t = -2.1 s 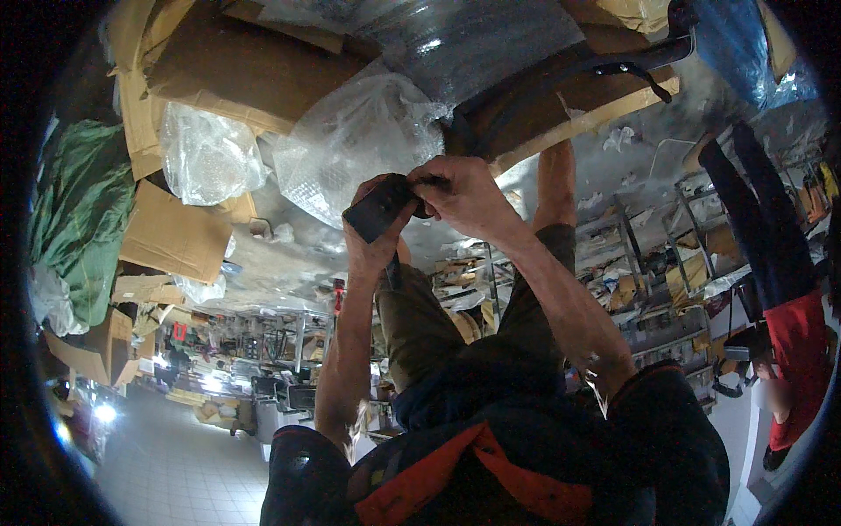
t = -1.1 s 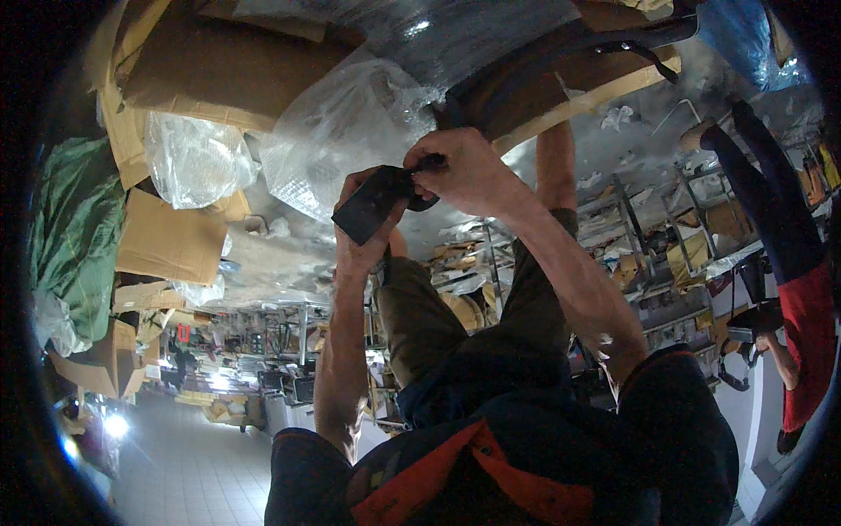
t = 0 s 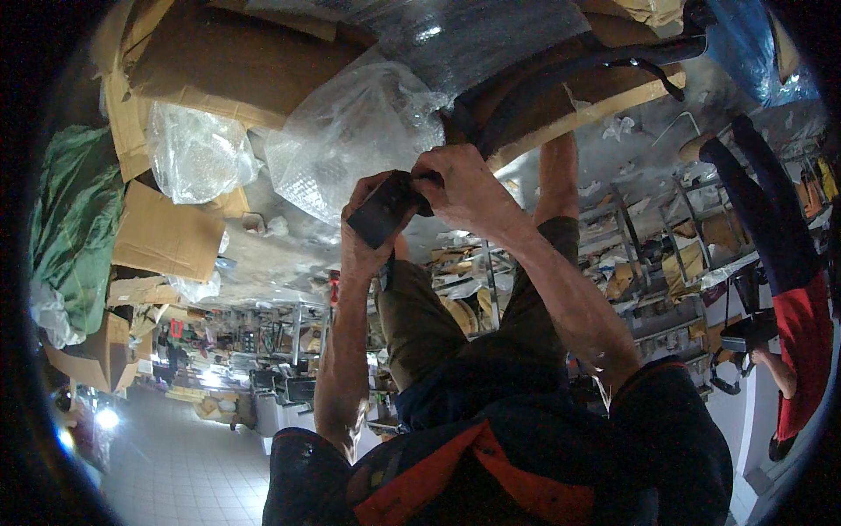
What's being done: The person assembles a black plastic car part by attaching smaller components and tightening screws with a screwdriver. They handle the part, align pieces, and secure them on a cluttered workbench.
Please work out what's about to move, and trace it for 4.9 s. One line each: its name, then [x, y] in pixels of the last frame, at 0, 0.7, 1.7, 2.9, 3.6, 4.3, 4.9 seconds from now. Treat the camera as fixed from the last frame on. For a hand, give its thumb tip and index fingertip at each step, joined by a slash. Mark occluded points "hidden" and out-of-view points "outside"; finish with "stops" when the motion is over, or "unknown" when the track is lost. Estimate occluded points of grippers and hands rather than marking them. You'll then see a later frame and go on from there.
large curved black plastic frame: [555, 79] [552, 80] [547, 77] [551, 78] [548, 78] [537, 92] [557, 74]
left hand: [415, 208]/[394, 175] [417, 212]/[398, 183] [418, 206]/[398, 176] [415, 204]/[398, 176] [412, 208]/[400, 175] [385, 225]/[399, 183] [390, 163]/[402, 163]
right hand: [418, 182]/[417, 176] [416, 183]/[418, 181] [423, 180]/[422, 181] [417, 177]/[426, 178] [426, 160]/[424, 158] [411, 246]/[413, 238] [445, 165]/[452, 174]

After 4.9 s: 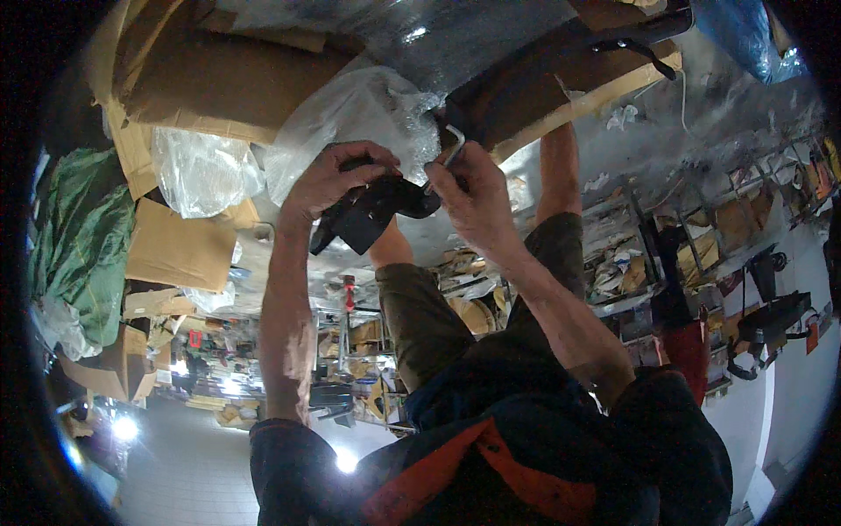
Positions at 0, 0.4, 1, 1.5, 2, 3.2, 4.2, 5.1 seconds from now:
silver hex key: [451, 151] [411, 176] [422, 157] [426, 160] [428, 159] [429, 166] stops
left hand: [379, 168]/[391, 167] [396, 177]/[404, 172] [403, 183]/[407, 176] [404, 184]/[409, 179] [405, 186]/[406, 180] [408, 190]/[406, 183] [413, 190]/[414, 181] [412, 185]/[412, 178]
right hand: [431, 166]/[440, 175] [411, 163]/[418, 172] [430, 156]/[444, 155] [443, 147]/[456, 138] [450, 163]/[454, 153] [438, 147]/[452, 150] [452, 151]/[467, 145] [461, 158]/[445, 147]

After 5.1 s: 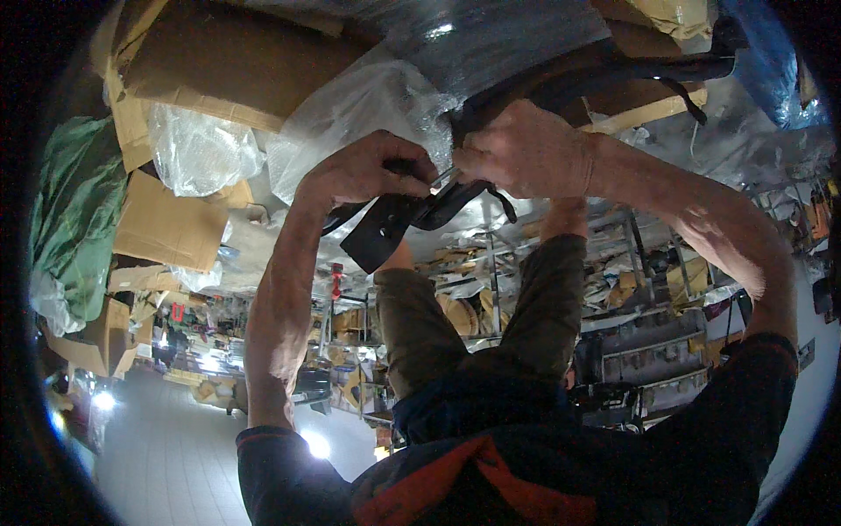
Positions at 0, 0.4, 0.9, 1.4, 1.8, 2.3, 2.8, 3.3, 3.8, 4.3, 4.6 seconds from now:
right hand: [483, 174]/[466, 160] [455, 154]/[472, 147] [481, 171]/[492, 158] [478, 181]/[483, 164] [458, 156]/[462, 142] [477, 168]/[483, 161] [458, 185]/[482, 185] [485, 187]/[482, 170] [475, 166]/[478, 155] [451, 180]/[471, 186] [477, 186]/[485, 169]

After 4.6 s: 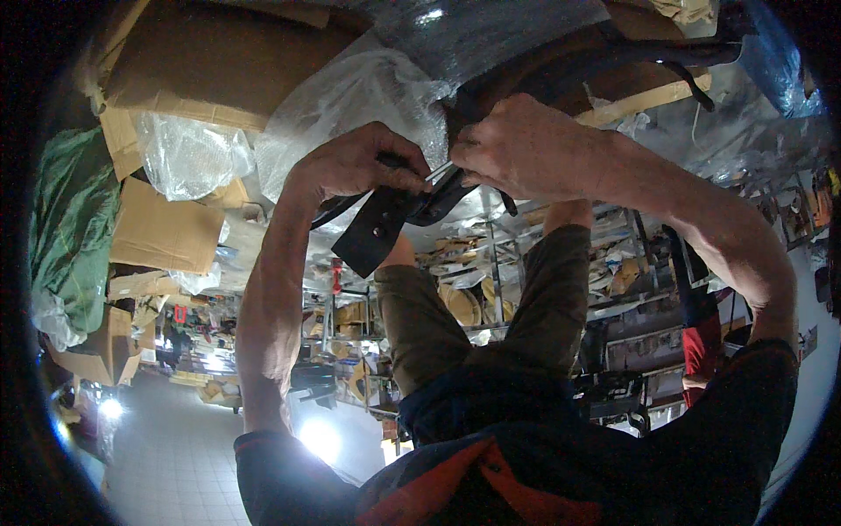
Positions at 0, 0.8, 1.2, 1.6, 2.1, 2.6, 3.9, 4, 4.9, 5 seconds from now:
left hand: [419, 194]/[420, 186] [421, 194]/[420, 184] [416, 190]/[419, 182] [420, 186]/[424, 176] [406, 196]/[407, 182] [407, 201]/[407, 188] [403, 200]/[401, 190] [408, 200]/[404, 191] [409, 194]/[415, 184] [409, 196]/[414, 186]
right hand: [475, 178]/[482, 161] [481, 159]/[475, 147] [466, 177]/[484, 167] [458, 163]/[474, 154] [454, 162]/[465, 153] [460, 177]/[462, 158] [428, 153]/[452, 146] [441, 167]/[468, 149] [450, 172]/[465, 158] [440, 154]/[464, 166]

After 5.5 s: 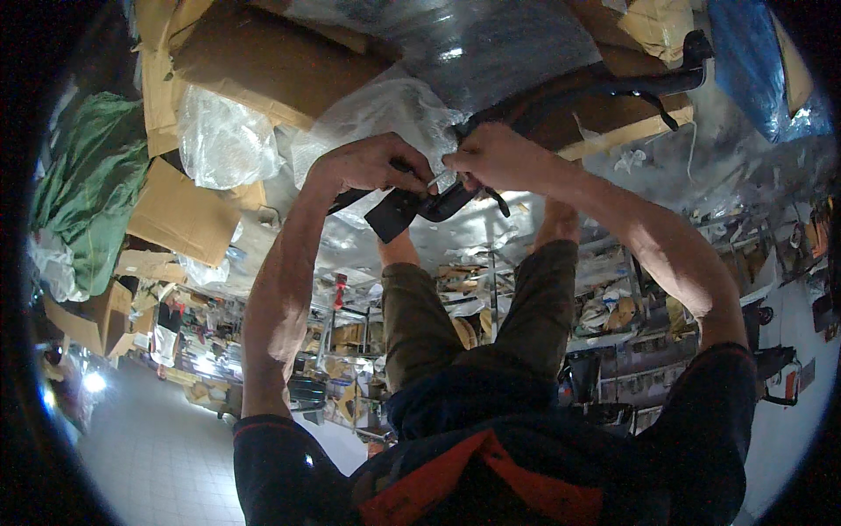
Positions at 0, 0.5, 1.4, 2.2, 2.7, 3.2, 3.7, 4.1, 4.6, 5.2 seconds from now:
black metal bracket plate: [390, 213] [398, 208] [420, 183] [435, 176] [430, 172] [432, 168] [434, 164] [428, 166] [425, 168] [415, 119]
silver hex key: [439, 176] [449, 178] [466, 157] [468, 158] [477, 149] [470, 149] [469, 151] [467, 153] [465, 149] [571, 118]
large curved black plastic frame: [559, 103] [553, 99] [554, 110] [572, 106] [573, 104] [574, 99] [576, 99] [569, 103] [564, 98] [554, 108]
left hand: [423, 194]/[430, 190] [427, 193]/[434, 184] [448, 188]/[453, 174] [452, 173]/[462, 166] [450, 174]/[461, 165] [450, 176]/[461, 159] [451, 170]/[463, 156] [451, 167]/[462, 155] [449, 169]/[457, 155] [450, 85]/[445, 75]
right hand: [445, 182]/[462, 175] [458, 168]/[462, 166] [494, 175]/[485, 156] [472, 152]/[479, 138] [490, 155]/[482, 138] [490, 146]/[493, 134] [482, 146]/[478, 127] [481, 151]/[497, 149] [485, 141]/[494, 143] [609, 131]/[604, 145]

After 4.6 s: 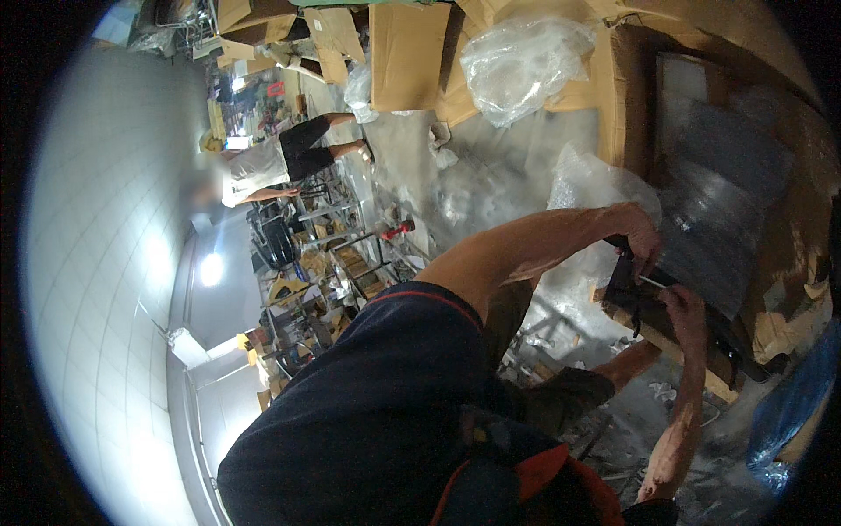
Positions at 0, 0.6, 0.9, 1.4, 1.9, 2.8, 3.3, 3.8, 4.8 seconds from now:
black metal bracket plate: [623, 263] [658, 241] [626, 344] [611, 431] [480, 343] [434, 495] outside [564, 519] [522, 493]
silver hex key: [653, 283] [707, 331] [739, 392] hidden hidden [674, 473] outside outside [681, 511]
left hand: [635, 281]/[640, 278] [692, 252]/[690, 243] [668, 353]/[668, 338] [617, 454]/[615, 428] [494, 349]/[482, 355] [437, 506]/[438, 491] outside outside/[580, 508] [515, 501]/[539, 473]
right hand: [667, 293]/[665, 298] [713, 356]/[703, 360] [737, 417]/[731, 414] [675, 493]/[670, 495] [651, 486]/[647, 487] outside outside outside [683, 520]/[676, 520]

